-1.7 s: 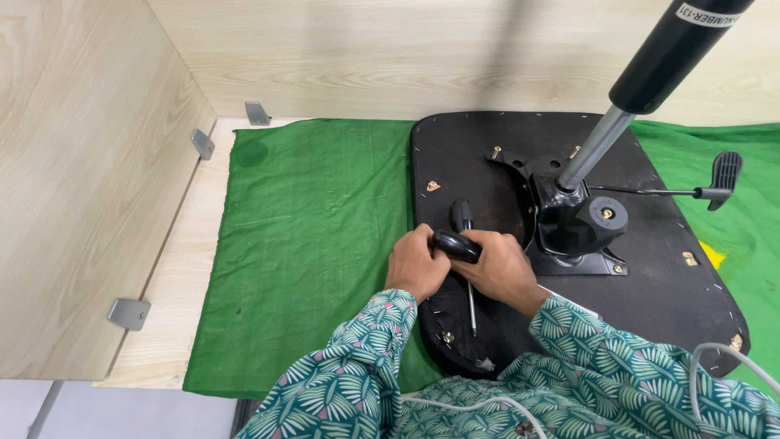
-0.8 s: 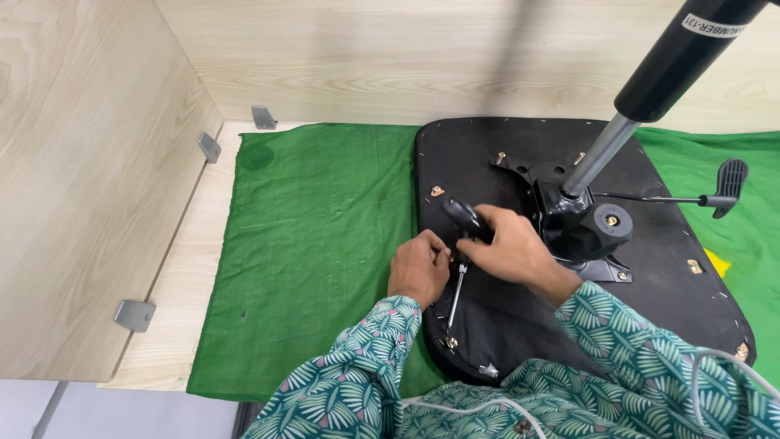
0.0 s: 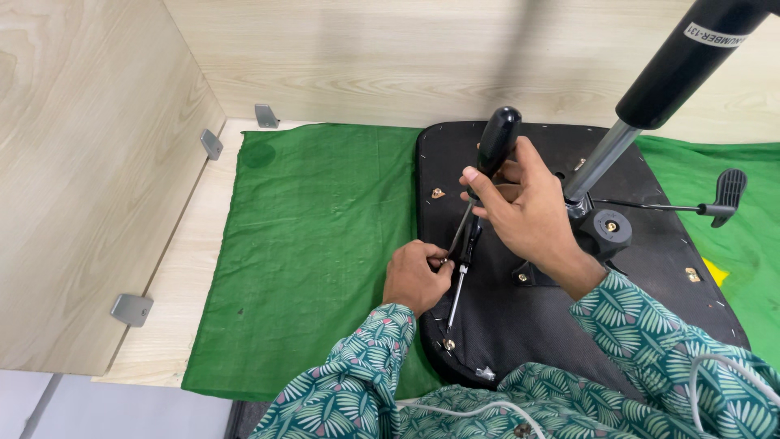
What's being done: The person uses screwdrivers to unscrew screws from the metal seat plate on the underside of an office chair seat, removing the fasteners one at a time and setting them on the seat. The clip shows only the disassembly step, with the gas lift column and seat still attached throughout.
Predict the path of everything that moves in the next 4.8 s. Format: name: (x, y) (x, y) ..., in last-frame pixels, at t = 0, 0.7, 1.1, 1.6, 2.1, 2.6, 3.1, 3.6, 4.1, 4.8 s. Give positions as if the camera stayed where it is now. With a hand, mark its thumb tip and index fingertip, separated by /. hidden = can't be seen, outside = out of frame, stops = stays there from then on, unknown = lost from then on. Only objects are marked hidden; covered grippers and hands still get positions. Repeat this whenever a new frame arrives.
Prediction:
large black-handled flathead screwdriver: (477, 189) (481, 187) (474, 190) (476, 187) (485, 195) (493, 192) (467, 229) (465, 247) stops
right hand: (469, 173)/(487, 163) (476, 173)/(489, 152) (464, 181)/(480, 162) (464, 186)/(472, 168) (463, 193)/(474, 180) (486, 187)/(477, 174) (456, 251)/(458, 247) (445, 256)/(455, 254) (451, 255)/(462, 263) (451, 259)/(461, 266)

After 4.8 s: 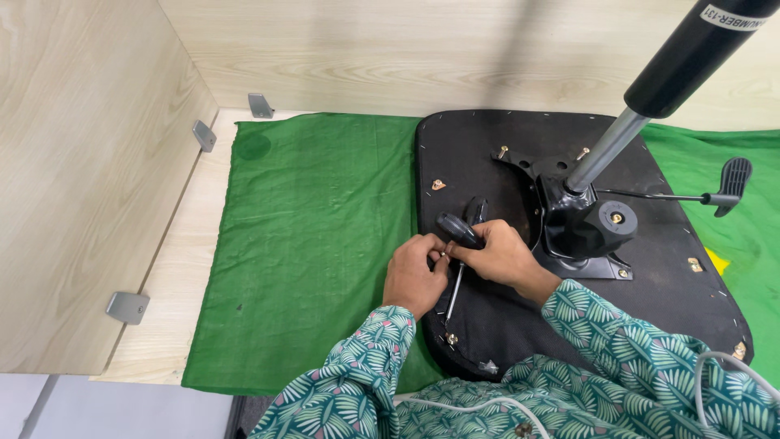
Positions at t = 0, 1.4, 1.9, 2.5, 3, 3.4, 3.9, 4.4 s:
large black-handled flathead screwdriver: (468, 237) (496, 177) (482, 189) (489, 187) (476, 176) (503, 172) (468, 217) (470, 238)
right hand: (453, 251)/(463, 258) (477, 159)/(512, 144) (455, 189)/(488, 170) (472, 186)/(460, 168) (459, 175)/(474, 158) (489, 167)/(494, 149) (452, 230)/(462, 228) (454, 249)/(454, 237)

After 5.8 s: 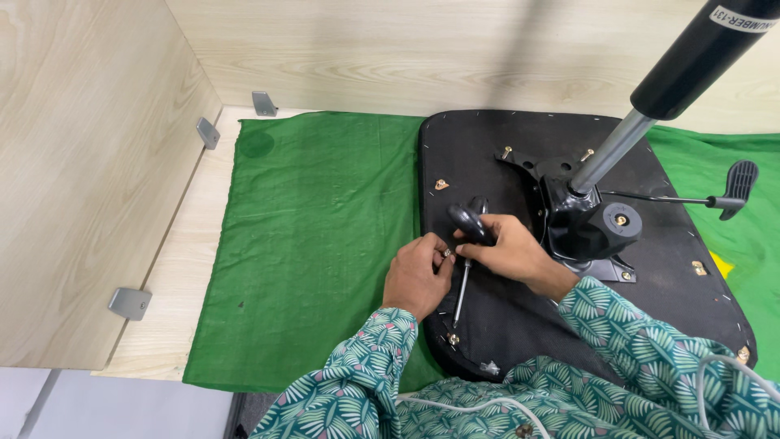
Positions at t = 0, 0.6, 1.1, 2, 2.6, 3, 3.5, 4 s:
large black-handled flathead screwdriver: (479, 232) (496, 188) (500, 177) (488, 183) (506, 181) (530, 199) (497, 260) (496, 275)
small black-handled screwdriver: (468, 262) (468, 262) (468, 262) (468, 262) (468, 262) (468, 262) (455, 259) (447, 251)
left hand: (450, 260)/(442, 257) (444, 264)/(443, 255) (450, 261)/(443, 260) (451, 252)/(443, 254) (450, 257)/(443, 256) (454, 257)/(435, 236) (464, 278)/(448, 290) (454, 277)/(437, 284)
right hand: (457, 247)/(453, 235) (489, 153)/(489, 151) (494, 155)/(508, 143) (471, 182)/(491, 163) (498, 178)/(498, 136) (508, 160)/(520, 146) (486, 235)/(499, 227) (468, 213)/(472, 223)

